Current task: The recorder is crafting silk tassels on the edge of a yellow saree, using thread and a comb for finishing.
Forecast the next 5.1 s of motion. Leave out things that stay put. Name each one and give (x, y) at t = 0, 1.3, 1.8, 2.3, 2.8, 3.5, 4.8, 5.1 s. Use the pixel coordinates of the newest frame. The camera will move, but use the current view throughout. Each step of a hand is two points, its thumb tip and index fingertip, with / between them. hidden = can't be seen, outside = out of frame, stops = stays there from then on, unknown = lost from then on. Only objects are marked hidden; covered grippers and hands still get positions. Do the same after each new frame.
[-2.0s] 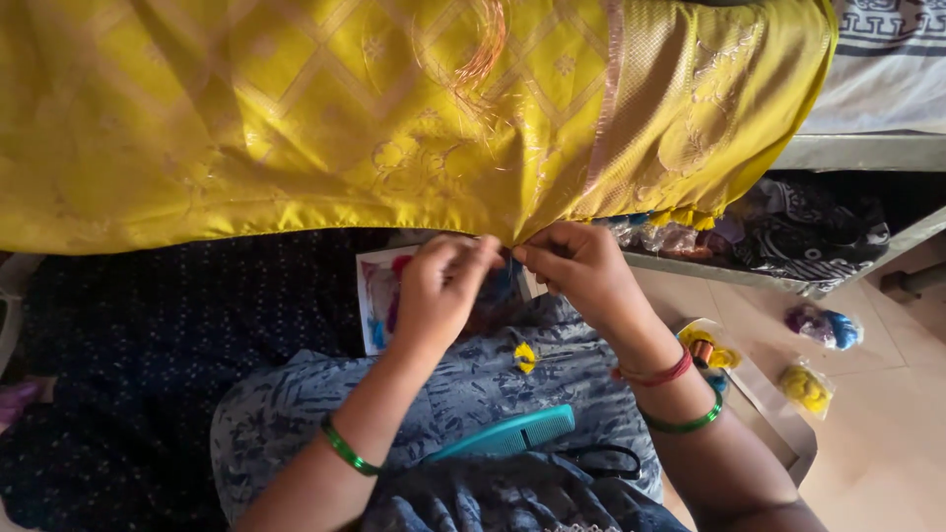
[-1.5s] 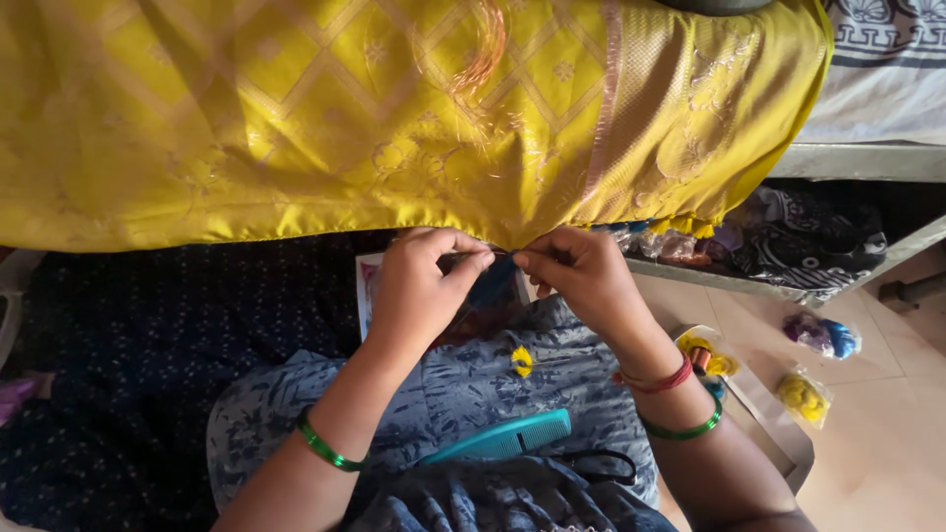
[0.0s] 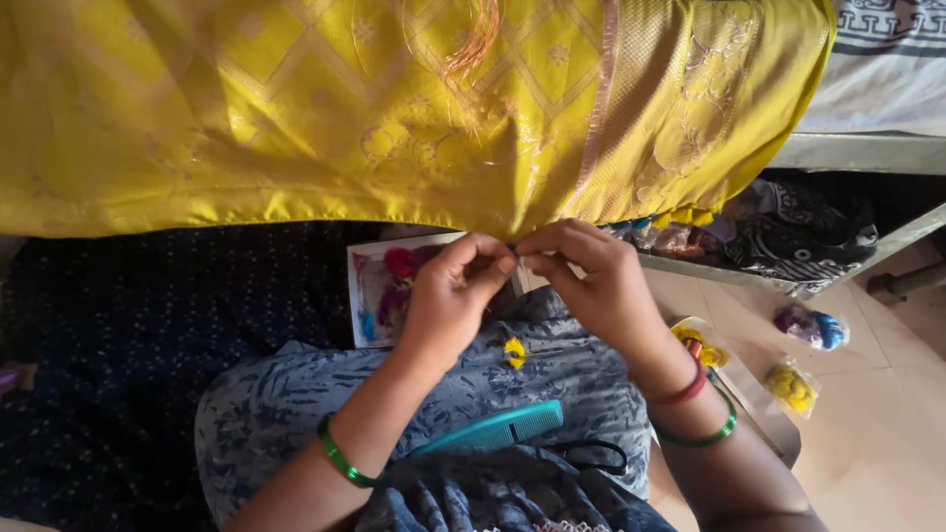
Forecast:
left hand: (513, 263)/(510, 259) (495, 246)/(488, 244) (498, 243)/(495, 250) (510, 254)/(505, 251) (509, 252)/(498, 245) (513, 260)/(507, 254) (495, 232)/(486, 234) (486, 257)/(476, 260)
right hand: (532, 262)/(525, 247) (541, 260)/(527, 246) (555, 264)/(536, 249) (532, 240)/(529, 218) (529, 257)/(521, 234) (535, 268)/(537, 247) (549, 252)/(554, 249) (541, 273)/(544, 272)

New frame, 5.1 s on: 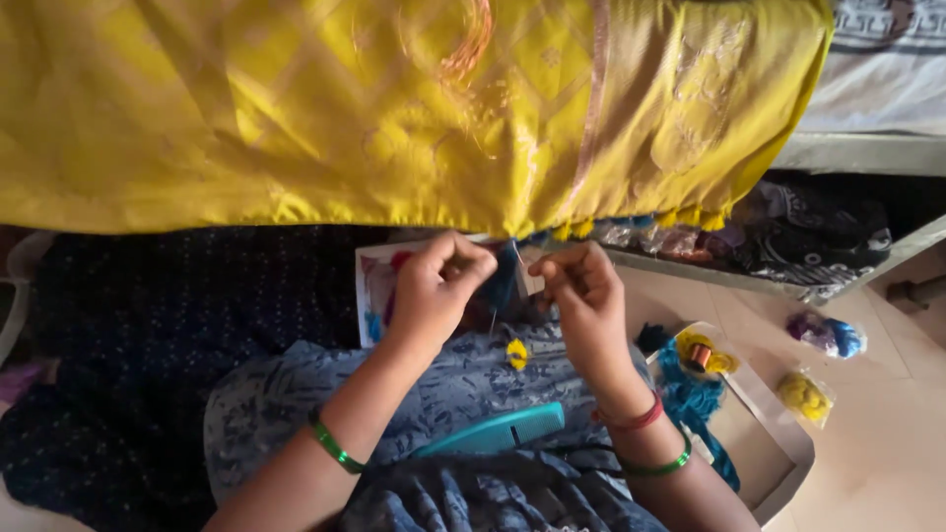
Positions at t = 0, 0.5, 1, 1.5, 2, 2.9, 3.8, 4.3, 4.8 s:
black-handled scissors: (573, 455) (573, 455) (655, 504) (621, 373) (637, 340) (615, 271) (612, 375) (552, 457) (552, 457)
blue silk thread bundle with needle: (503, 278) (496, 274) (506, 243) (502, 260) (489, 245) (507, 264) (451, 315) (461, 300) (420, 282)
left hand: (488, 254)/(478, 258) (487, 267)/(481, 262) (496, 242)/(491, 247) (490, 248)/(483, 253) (494, 215)/(485, 193) (508, 244)/(522, 251) (451, 296)/(463, 296) (431, 273)/(447, 270) (394, 253)/(405, 245)
right hand: (544, 271)/(547, 269) (579, 462)/(571, 446) (682, 519)/(667, 500) (639, 409)/(640, 403) (662, 387)/(673, 380) (620, 327)/(655, 283) (635, 427)/(642, 393) (492, 357)/(481, 327) (432, 334)/(424, 326)

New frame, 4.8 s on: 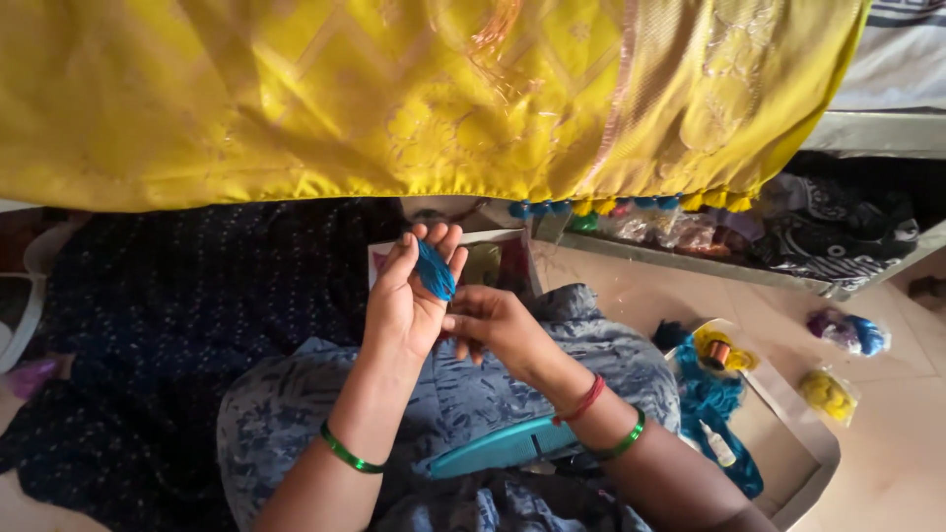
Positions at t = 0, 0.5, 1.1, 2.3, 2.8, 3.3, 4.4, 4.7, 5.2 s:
blue silk thread bundle with needle: (433, 272) (643, 272) hidden hidden (649, 367) stops
long yellow silk thread bundle with needle: (727, 352) (727, 352) (727, 352) (727, 352) (727, 352) (727, 352) (711, 323) (708, 331) (705, 316)
left hand: (408, 239)/(419, 232) (541, 207)/(547, 202) (543, 194)/(547, 201) (459, 336)/(467, 336) (449, 347)/(453, 345) (456, 348)/(461, 345) (449, 344)/(453, 341) (454, 342)/(457, 339) (455, 339)/(458, 336)
right hand: (445, 321)/(438, 314) (627, 294)/(632, 286) (659, 387)/(649, 374) (653, 325)/(652, 317) (748, 435)/(749, 420) (672, 370)/(709, 349) (717, 345)/(736, 330) (741, 368)/(761, 365) (689, 318)/(706, 316)

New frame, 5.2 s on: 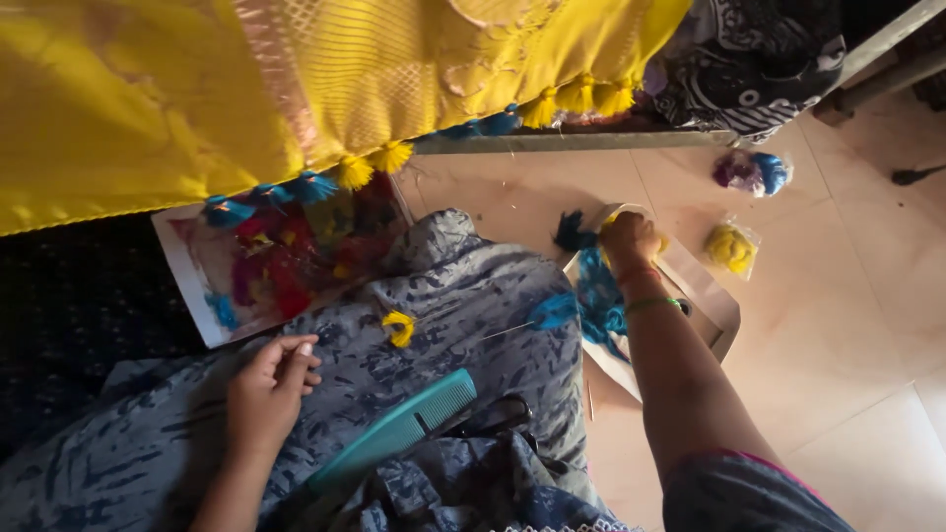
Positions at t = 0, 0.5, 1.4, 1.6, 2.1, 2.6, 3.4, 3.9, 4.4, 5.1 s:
blue silk thread bundle with needle: (554, 312) (554, 312) (554, 312) (554, 312) (554, 312) (554, 312) (565, 310) (439, 335) (301, 362) (287, 393)
long yellow silk thread bundle with needle: (621, 226) (742, 176) outside (202, 528) (237, 413) outside outside outside outside (533, 346)
left hand: (308, 346)/(315, 337) (303, 339)/(312, 331) (220, 406)/(184, 419) (252, 418)/(222, 415) (329, 399)/(370, 401) (282, 409)/(276, 327) outside unknown
right hand: (604, 231)/(622, 225) (790, 168)/(795, 141) (421, 367)/(398, 343) (326, 471)/(295, 436) unknown

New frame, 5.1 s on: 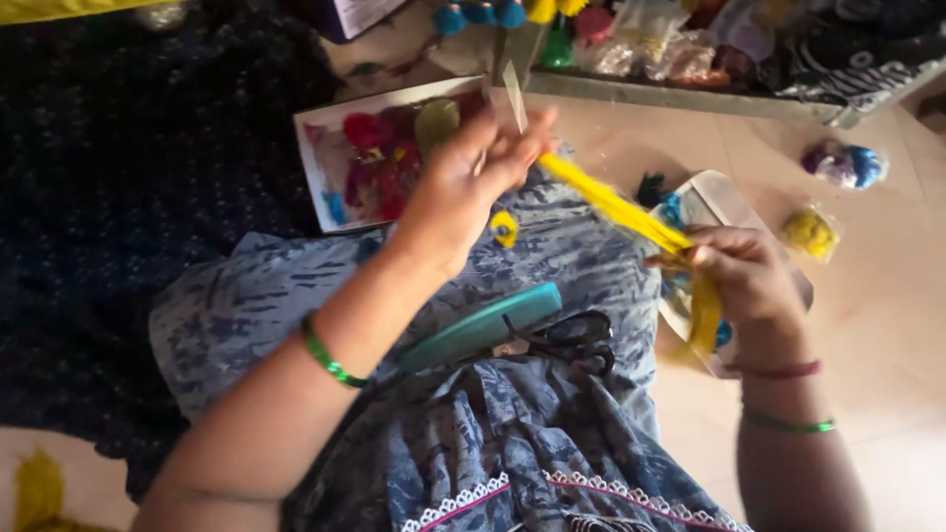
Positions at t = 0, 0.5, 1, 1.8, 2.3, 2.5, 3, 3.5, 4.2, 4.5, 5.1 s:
teal plastic comb: (482, 327) (492, 331) (583, 287) (692, 197) (607, 206) (722, 196) (672, 194) (618, 204) (576, 257) (700, 219) (607, 224)
long yellow silk thread bundle with needle: (636, 219) (614, 226) (609, 231) (585, 241) (589, 252) (572, 252) (572, 255) (571, 255) (573, 250) (592, 247) (567, 249)
left hand: (537, 153)/(549, 119) (546, 227)/(553, 225) (523, 256)/(533, 259) (490, 249)/(497, 257) (501, 272)/(506, 278) (468, 264)/(473, 271) (469, 269)/(477, 273) (469, 267)/(478, 271) (484, 279)/(491, 283) (509, 281)/(514, 282) (471, 268)/(477, 271)
right hand: (708, 254)/(686, 254) (536, 337)/(512, 317) (664, 291)/(655, 285) (696, 246)/(703, 249) (646, 264)/(657, 259) (715, 250)/(724, 260) (685, 259)/(691, 256) (649, 270)/(666, 266) (639, 303)/(639, 291) (705, 267)/(704, 264) (650, 281)/(655, 268)

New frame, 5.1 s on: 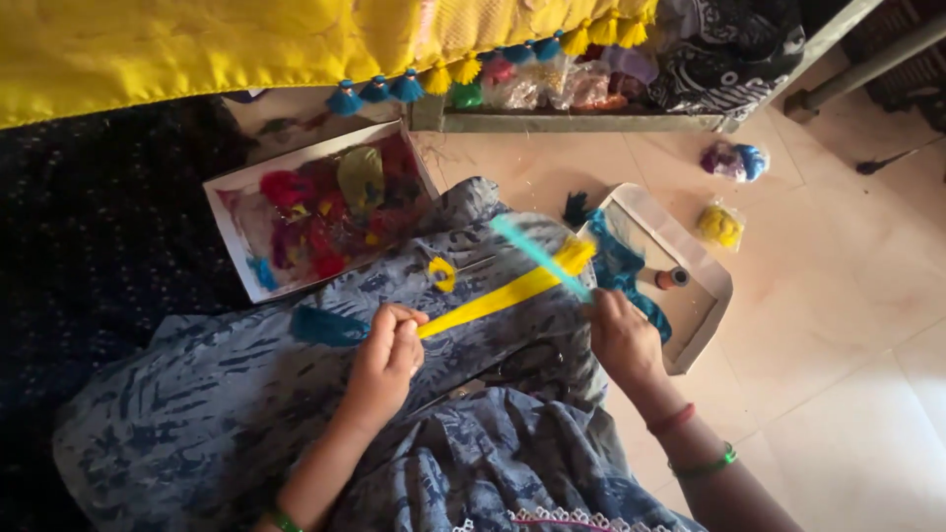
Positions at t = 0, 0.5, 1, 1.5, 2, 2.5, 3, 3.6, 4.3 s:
teal plastic comb: (544, 260) (607, 239) (547, 274) (601, 278) (551, 305) (644, 274) (655, 276) (498, 278) (732, 248)
long yellow silk thread bundle with needle: (508, 293) (506, 297) (507, 300) (503, 303) (510, 300) (502, 297) (502, 301) (577, 280) (551, 278)
left hand: (414, 325)/(421, 326) (402, 326)/(410, 326) (403, 327)/(410, 328) (407, 333)/(416, 335) (409, 331)/(417, 334) (395, 330)/(405, 334) (389, 330)/(398, 335) (496, 316)/(493, 306) (445, 276)/(452, 273)
right hand: (593, 310)/(595, 297) (624, 287)/(633, 283) (593, 323)/(599, 311) (643, 332)/(640, 324) (616, 345)/(615, 334) (655, 325)/(658, 328) (663, 323)/(668, 327) (535, 358)/(495, 340) (710, 282)/(706, 282)

